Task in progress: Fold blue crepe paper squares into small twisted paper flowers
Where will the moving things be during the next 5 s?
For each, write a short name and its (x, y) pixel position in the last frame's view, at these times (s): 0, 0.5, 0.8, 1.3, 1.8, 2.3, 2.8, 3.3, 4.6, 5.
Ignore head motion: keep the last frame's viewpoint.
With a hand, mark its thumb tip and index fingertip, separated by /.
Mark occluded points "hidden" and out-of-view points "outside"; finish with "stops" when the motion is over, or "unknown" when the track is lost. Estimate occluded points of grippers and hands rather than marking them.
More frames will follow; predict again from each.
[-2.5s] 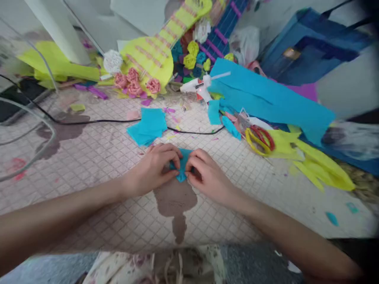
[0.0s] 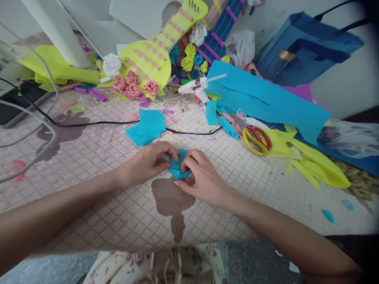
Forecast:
small blue crepe paper square: (179, 165) (180, 163) (181, 163) (181, 165) (181, 165) (180, 165) (180, 147) (186, 164) (181, 155) (184, 153)
left hand: (172, 163)/(177, 162) (181, 173)/(179, 163) (181, 173)/(179, 164) (182, 168)/(180, 164) (177, 167)/(178, 162) (177, 170)/(180, 159) (177, 158)/(174, 137) (181, 169)/(171, 163) (178, 163)/(181, 139) (173, 160)/(179, 163)
right hand: (179, 181)/(184, 175) (189, 172)/(190, 170) (193, 171)/(192, 170) (192, 169)/(190, 170) (188, 172)/(188, 169) (188, 156)/(189, 150) (188, 146)/(196, 147) (196, 153)/(195, 139) (194, 158)/(189, 155) (194, 164)/(191, 158)

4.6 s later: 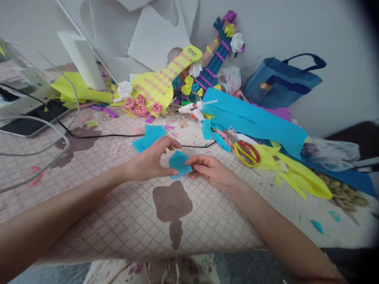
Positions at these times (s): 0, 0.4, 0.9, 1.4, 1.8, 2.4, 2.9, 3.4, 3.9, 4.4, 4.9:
small blue crepe paper square: (180, 164) (183, 163) (182, 170) (182, 170) (182, 173) stops
left hand: (178, 171)/(181, 150) (174, 169)/(178, 172) (173, 176)/(174, 180) (171, 178)/(172, 182) (172, 178)/(173, 182) (176, 177)/(177, 181) (178, 177)/(181, 180) stops
right hand: (191, 167)/(187, 165) (192, 173)/(189, 168) (193, 178)/(187, 175) (194, 176)/(191, 180) (194, 180)/(191, 182) (190, 180)/(190, 181) stops

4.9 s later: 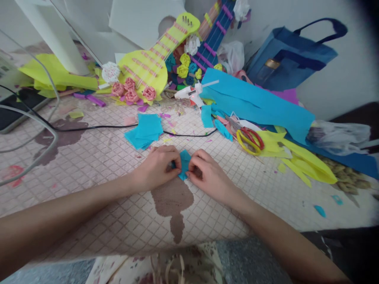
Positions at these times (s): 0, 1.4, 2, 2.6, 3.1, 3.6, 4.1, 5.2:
small blue crepe paper square: (184, 164) (184, 166) (183, 165) (184, 165) (184, 165) (183, 165) (185, 153) (177, 168)
left hand: (178, 168)/(178, 171) (182, 190)/(179, 172) (173, 165)/(178, 166) (183, 172)/(181, 166) (186, 178)/(180, 162) (185, 179)/(182, 155) (181, 159)/(176, 161) (174, 162)/(168, 165)
right hand: (190, 173)/(192, 174) (183, 178)/(188, 173) (181, 178)/(188, 172) (192, 171)/(193, 169) (199, 167)/(200, 163) (184, 156)/(186, 153) (194, 143)/(199, 147) (184, 158)/(188, 156)

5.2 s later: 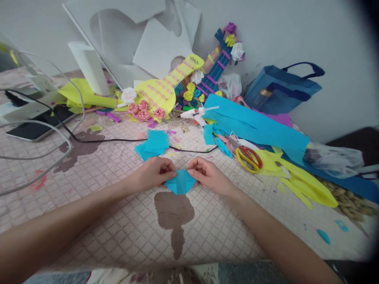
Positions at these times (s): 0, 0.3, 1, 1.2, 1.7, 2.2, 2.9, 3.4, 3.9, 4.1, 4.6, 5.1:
left hand: (178, 175)/(172, 178) (179, 173)/(173, 177) (177, 177)/(176, 171) (176, 180)/(175, 170) (176, 182)/(176, 170) (176, 179)/(178, 162) (165, 168)/(164, 165) (170, 183)/(172, 188) (173, 185)/(174, 184) (172, 184)/(172, 187) (171, 180)/(172, 184) (173, 180)/(172, 184)
right hand: (188, 172)/(191, 170) (188, 175)/(191, 171) (190, 178)/(191, 170) (190, 178)/(190, 169) (186, 182)/(187, 168) (189, 180)/(186, 166) (196, 177)/(193, 171) (192, 185)/(189, 190) (191, 181)/(188, 186) (191, 182)/(189, 186) (191, 183)/(190, 185) (191, 182)/(190, 183)

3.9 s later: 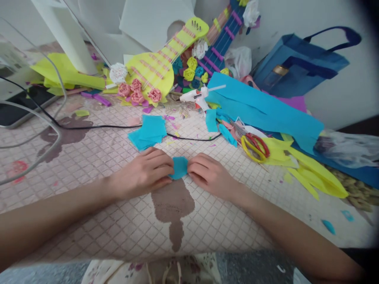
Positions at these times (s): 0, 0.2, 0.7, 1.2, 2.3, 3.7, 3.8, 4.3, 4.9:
left hand: (171, 176)/(172, 175) (170, 175)/(170, 178) (169, 171)/(170, 175) (170, 171)/(169, 175) (172, 170)/(169, 174) (170, 169)/(174, 171) (170, 170)/(175, 173) (178, 171)/(172, 171) (168, 165)/(169, 162)
right hand: (191, 172)/(188, 177) (191, 173)/(188, 177) (191, 174)/(190, 176) (191, 173)/(190, 174) (189, 171)/(191, 174) (190, 170)/(185, 172) (188, 170)/(185, 172) (188, 170)/(187, 171) (194, 165)/(190, 164)

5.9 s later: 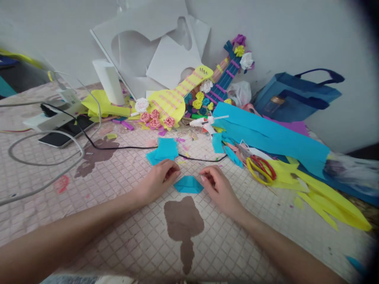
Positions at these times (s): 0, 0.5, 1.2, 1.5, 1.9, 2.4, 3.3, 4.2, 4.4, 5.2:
small blue crepe paper square: (188, 185) (189, 185) (188, 177) (190, 173) (194, 179) (188, 181) (190, 188) (187, 186) stops
left hand: (179, 173)/(179, 175) (181, 181)/(180, 180) (182, 179)/(180, 180) (185, 174)/(178, 175) (191, 183)/(184, 179) (188, 173)/(181, 178) (188, 179)/(181, 185) (177, 177)/(175, 178) (176, 188)/(178, 191) (180, 188)/(181, 191)
right hand: (204, 178)/(201, 176) (199, 182)/(200, 180) (198, 179)/(198, 175) (201, 169)/(201, 164) (198, 176)/(202, 175) (193, 187)/(197, 185) (198, 182)/(197, 178) (200, 184)/(199, 176) (202, 192)/(198, 193) (200, 190)/(195, 190)

